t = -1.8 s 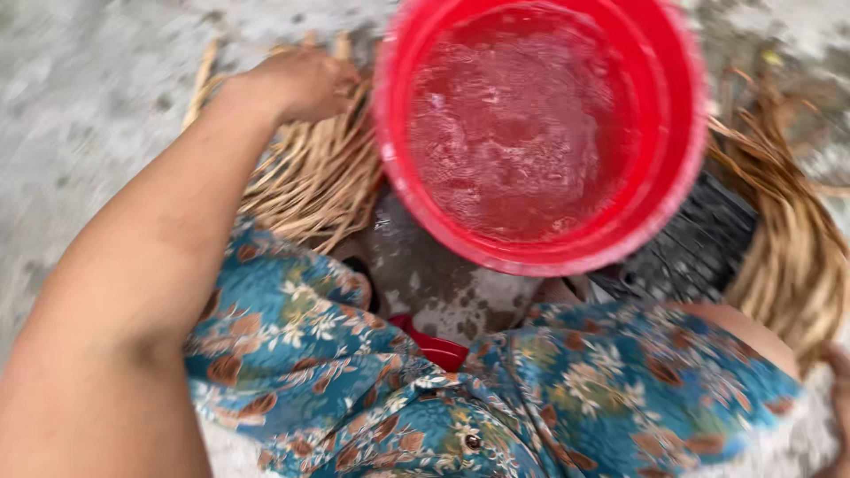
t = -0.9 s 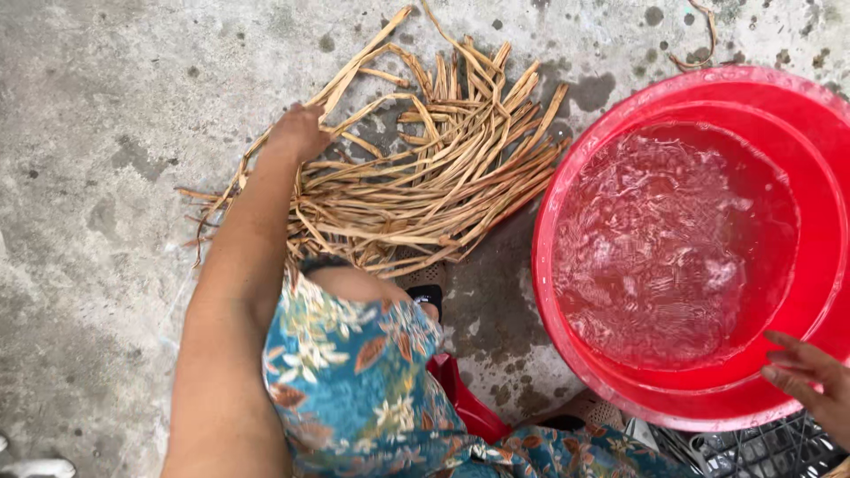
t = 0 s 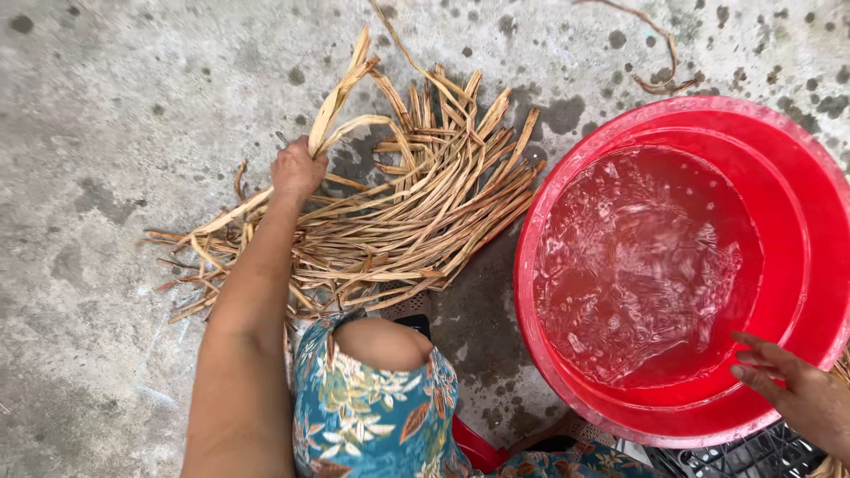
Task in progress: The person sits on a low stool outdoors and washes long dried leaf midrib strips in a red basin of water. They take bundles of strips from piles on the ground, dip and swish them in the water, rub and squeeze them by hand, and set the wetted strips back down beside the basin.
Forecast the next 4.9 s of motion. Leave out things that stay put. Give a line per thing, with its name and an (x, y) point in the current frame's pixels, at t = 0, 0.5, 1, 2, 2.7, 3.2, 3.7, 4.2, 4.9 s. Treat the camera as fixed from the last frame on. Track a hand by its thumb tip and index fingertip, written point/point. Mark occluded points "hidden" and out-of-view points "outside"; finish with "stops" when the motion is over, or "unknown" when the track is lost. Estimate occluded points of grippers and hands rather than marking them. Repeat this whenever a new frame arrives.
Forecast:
bundle of dried leaf strips: (313, 149) (352, 138) (814, 366) (789, 357) (740, 250) (701, 229) (699, 241) (693, 237) (711, 249)
left hand: (328, 154)/(314, 141) (416, 94)/(404, 63) outside (742, 375)/(754, 351) (652, 299)/(656, 270) (656, 297)/(631, 282) (643, 294)/(625, 299) (609, 295)/(585, 280) (662, 291)/(650, 304)
right hand: (731, 368)/(739, 335) (747, 388)/(759, 337) (730, 398)/(723, 357) (713, 340)/(735, 299) (719, 329)/(739, 332) (686, 317)/(672, 337) (653, 336)/(639, 336) (689, 329)/(685, 331) (652, 298)/(636, 289)

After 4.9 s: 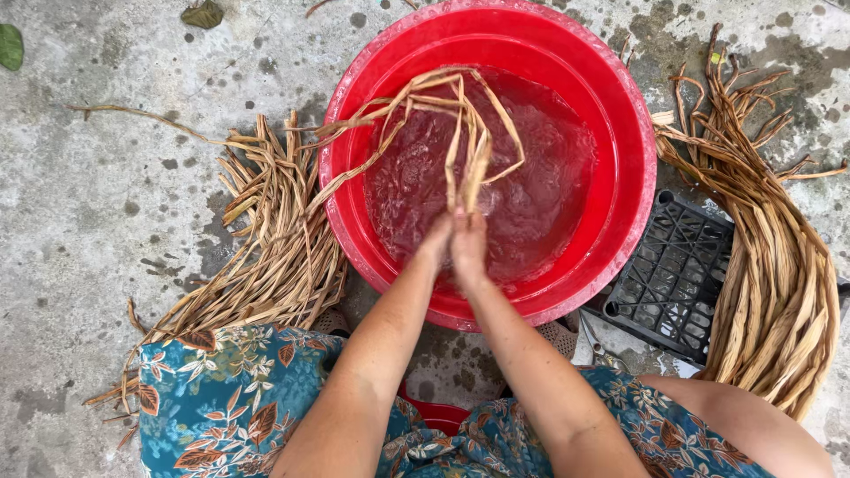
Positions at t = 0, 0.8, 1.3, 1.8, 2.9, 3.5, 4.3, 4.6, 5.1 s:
bundle of dried leaf strips: (471, 139) (467, 133) (473, 146) (481, 141) (481, 140) (504, 182) (459, 176) (491, 198) (524, 243)
left hand: (469, 195)/(481, 210) (478, 180)/(493, 209) (494, 220)/(486, 214) (512, 261)/(514, 251) (481, 178)/(492, 185) (529, 263)/(520, 242) (464, 179)/(482, 200) (512, 221)/(506, 251) (527, 262)/(509, 287)
right hand: (458, 205)/(458, 205) (473, 193)/(473, 182) (462, 260)/(464, 264) (482, 199)/(492, 195) (479, 176)/(494, 160) (500, 191)/(503, 196) (461, 187)/(476, 178) (483, 181)/(513, 168) (538, 183)/(534, 183)

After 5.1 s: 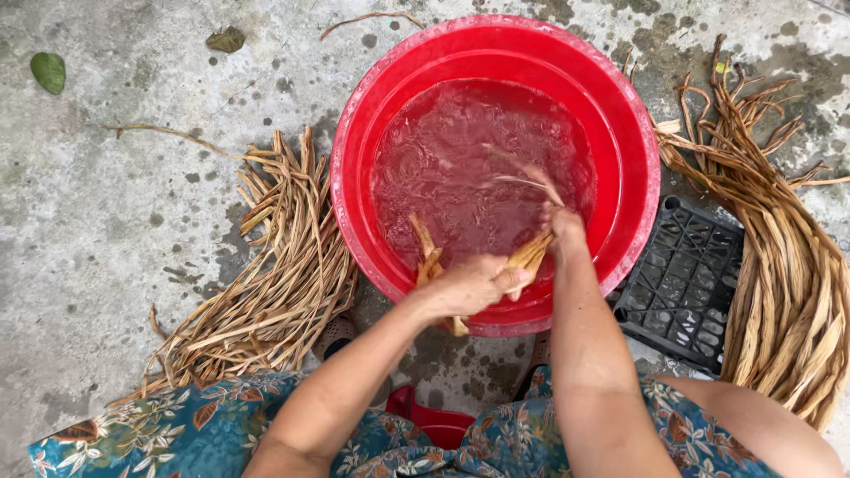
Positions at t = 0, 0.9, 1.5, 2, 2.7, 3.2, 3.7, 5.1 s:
bundle of dried leaf strips: (529, 252) (446, 158) (447, 169) (457, 175) (460, 169) (379, 157) (398, 205) (411, 245)
left hand: (528, 269)/(513, 294) (441, 200)/(405, 173) (468, 255)/(460, 253) (493, 235)/(481, 226) (500, 260)/(488, 270) (321, 236)/(325, 242) (399, 255)/(389, 260) (384, 305)/(381, 289)
right hand: (543, 194)/(539, 193) (515, 199)/(517, 211) (468, 247)/(477, 247) (464, 251)/(463, 248) (490, 220)/(475, 222) (594, 186)/(578, 193) (418, 197)/(408, 221) (396, 238)/(390, 258)

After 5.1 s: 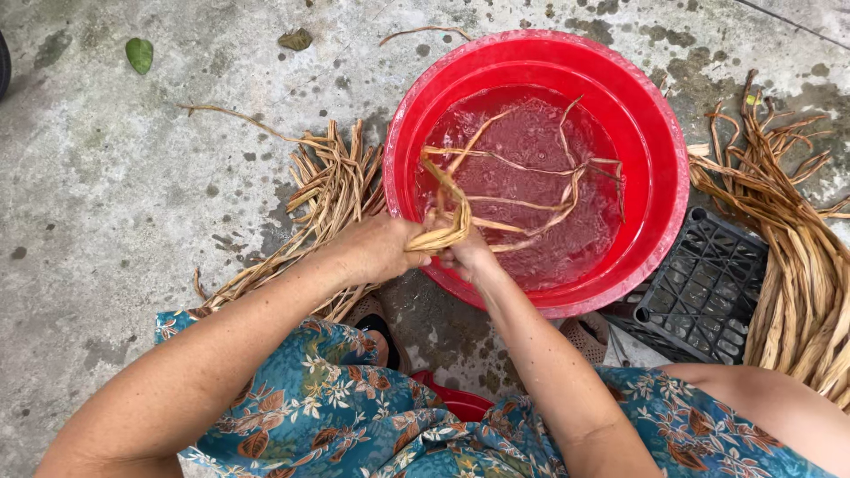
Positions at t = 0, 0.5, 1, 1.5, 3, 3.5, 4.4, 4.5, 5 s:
bundle of dried leaf strips: (454, 219) (427, 202) (430, 199) (453, 226) (392, 120) (465, 204) (428, 207) (430, 212) (496, 192)
left hand: (428, 263)/(425, 251) (399, 237)/(392, 237) (408, 203)/(406, 209) (417, 260)/(416, 248) (303, 136)/(305, 104) (439, 281)/(420, 266) (375, 226)/(355, 218) (403, 238)/(388, 225) (445, 204)/(429, 155)
right hand: (437, 218)/(430, 235) (582, 194)/(572, 201) (491, 177)/(505, 170) (486, 193)/(478, 209) (590, 190)/(562, 201) (460, 184)/(458, 175) (472, 221)/(514, 145) (422, 268)/(430, 180) (474, 192)/(469, 196)

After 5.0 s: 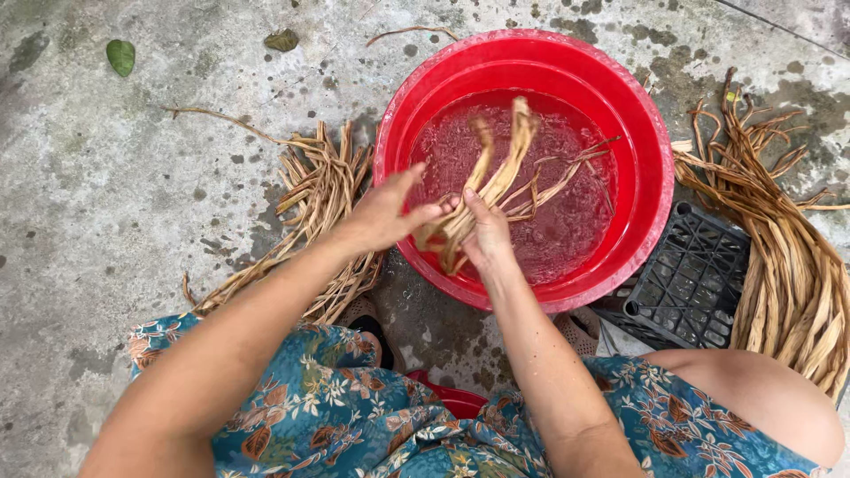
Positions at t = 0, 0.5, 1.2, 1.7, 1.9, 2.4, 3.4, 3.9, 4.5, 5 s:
bundle of dried leaf strips: (489, 193) (499, 228) (518, 237) (500, 242) (509, 213) (537, 113) (505, 141) (596, 86) outside (818, 341)
left hand: (439, 205)/(422, 157) (483, 265)/(473, 274) (490, 272)/(485, 265) (490, 269)/(483, 278) (477, 248)/(476, 249) (518, 107)/(518, 64) (466, 234)/(471, 211) (475, 179)/(473, 172) (443, 166)/(450, 143) (392, 157)/(406, 136)
right hand: (467, 193)/(462, 197) (508, 193)/(503, 192) (537, 174)/(524, 170) (515, 187)/(513, 188) (560, 158)/(544, 158) (548, 148)/(554, 142) (520, 253)/(521, 252) (769, 70)/(756, 83) outside (801, 411)/(828, 408)

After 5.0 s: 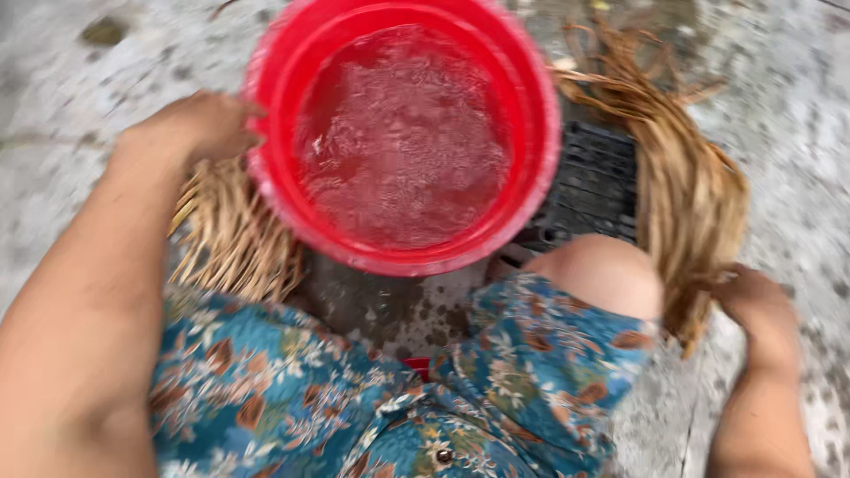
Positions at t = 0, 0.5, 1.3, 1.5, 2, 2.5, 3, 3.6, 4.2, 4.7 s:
bundle of dried leaf strips: hidden hidden (167, 180) (167, 180) (144, 155) (187, 186) (188, 213) outside outside (231, 149)
left hand: (253, 142)/(266, 115) (172, 205)/(182, 181) (182, 189)/(176, 167) (183, 162)/(183, 128) (117, 141)/(118, 151) (245, 173)/(184, 176) (216, 209)/(210, 220) (15, 143)/(8, 129) (54, 71)/(43, 48) (244, 188)/(252, 162)

